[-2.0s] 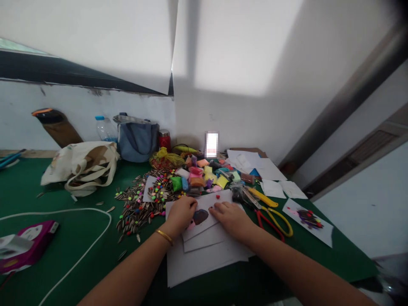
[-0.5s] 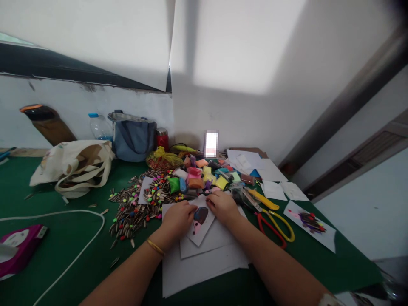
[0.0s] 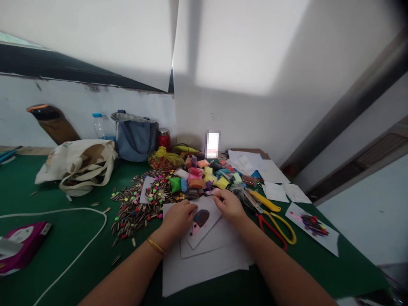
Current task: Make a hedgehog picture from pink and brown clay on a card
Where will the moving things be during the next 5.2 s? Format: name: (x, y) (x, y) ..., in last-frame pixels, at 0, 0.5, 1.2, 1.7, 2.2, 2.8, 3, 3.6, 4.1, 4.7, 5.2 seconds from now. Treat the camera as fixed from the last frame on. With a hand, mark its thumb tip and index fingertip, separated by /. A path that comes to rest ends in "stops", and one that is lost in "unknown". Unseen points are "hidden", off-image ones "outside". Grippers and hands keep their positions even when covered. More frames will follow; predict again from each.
left hand: (193, 211)/(198, 209) (186, 200)/(189, 201) (191, 210)/(196, 207) (183, 201)/(186, 200) (191, 212)/(193, 213) stops
right hand: (214, 197)/(214, 201) (216, 196)/(218, 207) (213, 204)/(211, 205) (213, 207)/(211, 211) (216, 205)/(215, 205) (225, 238)/(217, 234) (226, 242)/(218, 231) (227, 246)/(218, 232) (227, 241)/(219, 230) (222, 233)/(220, 233) (223, 231)/(220, 233)

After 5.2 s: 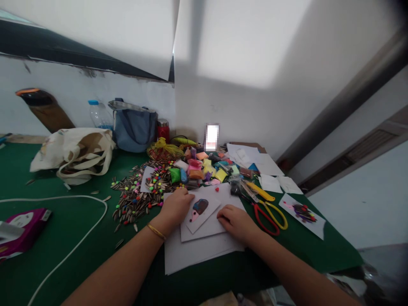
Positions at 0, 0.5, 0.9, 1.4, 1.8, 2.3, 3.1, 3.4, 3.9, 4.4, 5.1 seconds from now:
tiny bit of pale clay: hidden hidden (222, 209) (209, 202) (208, 206) (209, 208) (209, 204) (205, 190) (204, 194) (202, 198) (203, 197)
left hand: (191, 200)/(192, 203) (191, 201)/(193, 201) (191, 202)/(192, 203) (203, 205)/(205, 206) (209, 209)/(208, 210) (209, 212)/(209, 210) (207, 207)/(207, 206) (202, 198)/(203, 202) (202, 198)/(204, 204) (203, 196)/(201, 203) (200, 196)/(200, 198)
right hand: (221, 218)/(218, 219) (222, 227)/(220, 228) (225, 210)/(221, 207) (211, 207)/(210, 200) (210, 207)/(209, 209) (210, 209)/(212, 209) (212, 203)/(209, 203) (207, 194)/(205, 189) (206, 200)/(205, 201) (204, 199)/(204, 199) (207, 198)/(207, 200)

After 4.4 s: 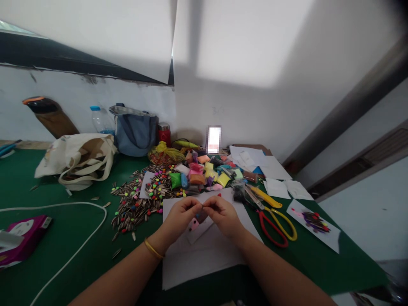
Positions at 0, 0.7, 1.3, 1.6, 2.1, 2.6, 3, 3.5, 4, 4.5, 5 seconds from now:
left hand: (203, 205)/(201, 212) (201, 204)/(200, 206) (195, 199)/(193, 206) (186, 196)/(185, 199) (192, 197)/(192, 198) (201, 206)/(199, 201) (204, 211)/(203, 214) (189, 197)/(188, 199) (167, 181)/(165, 183) (197, 204)/(198, 206) (201, 214)/(197, 215)
right hand: (204, 208)/(204, 208) (208, 206)/(208, 208) (209, 206)/(209, 207) (215, 196)/(216, 197) (212, 200)/(213, 199) (207, 206)/(211, 207) (206, 208)/(209, 210) (211, 200)/(216, 197) (217, 195)/(215, 196) (208, 203)/(205, 203) (210, 211)/(204, 214)

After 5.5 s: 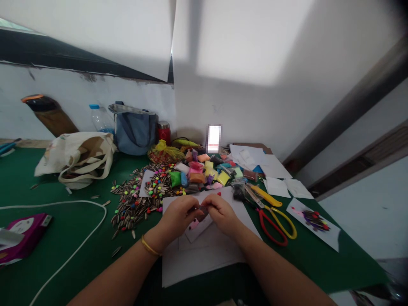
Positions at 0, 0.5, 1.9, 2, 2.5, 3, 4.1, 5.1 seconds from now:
left hand: (200, 211)/(196, 213) (200, 212)/(195, 213) (193, 196)/(190, 198) (193, 196)/(191, 198) (199, 201)/(197, 204) (177, 185)/(174, 194) (186, 189)/(186, 196) (194, 195)/(193, 201)
right hand: (210, 207)/(203, 208) (203, 210)/(198, 213) (215, 197)/(209, 196) (217, 199)/(210, 197) (209, 203)/(207, 202) (227, 186)/(225, 198) (222, 190)/(223, 199) (223, 192)/(218, 184)

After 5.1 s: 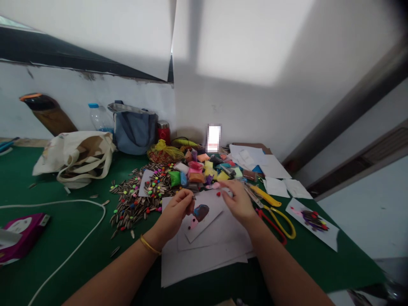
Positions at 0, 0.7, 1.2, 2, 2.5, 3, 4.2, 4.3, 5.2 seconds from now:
left hand: (193, 195)/(193, 201) (196, 197)/(203, 201) (201, 204)/(205, 202) (203, 208)/(209, 204) (201, 205)/(207, 202) (199, 204)/(205, 201) (201, 208)/(206, 210) (198, 203)/(203, 203) (206, 210)/(203, 216)
right hand: (223, 191)/(218, 183) (212, 197)/(209, 197) (213, 198)/(210, 199) (213, 200)/(210, 202) (209, 201)/(205, 201) (215, 196)/(213, 197) (212, 204)/(211, 206) (217, 199)/(216, 201) (205, 207)/(201, 199)

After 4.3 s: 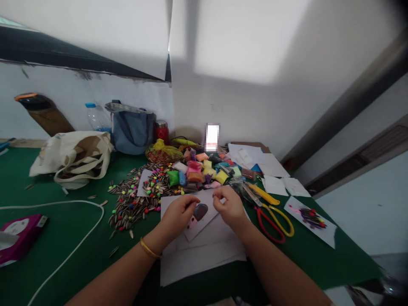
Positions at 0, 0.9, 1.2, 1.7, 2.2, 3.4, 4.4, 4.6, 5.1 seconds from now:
left hand: (196, 203)/(201, 203) (204, 209)/(201, 215) (198, 204)/(198, 210) (205, 206)/(199, 212) (200, 206)/(202, 202) (194, 199)/(200, 196) (201, 207)/(197, 216) (199, 207)/(198, 213) (203, 208)/(202, 210)
right hand: (216, 198)/(214, 200) (203, 207)/(199, 198) (202, 206)/(197, 199) (200, 209)/(199, 205) (201, 209)/(199, 211) (206, 204)/(206, 202) (201, 212)/(201, 212) (201, 211)/(202, 211) (203, 209)/(205, 209)

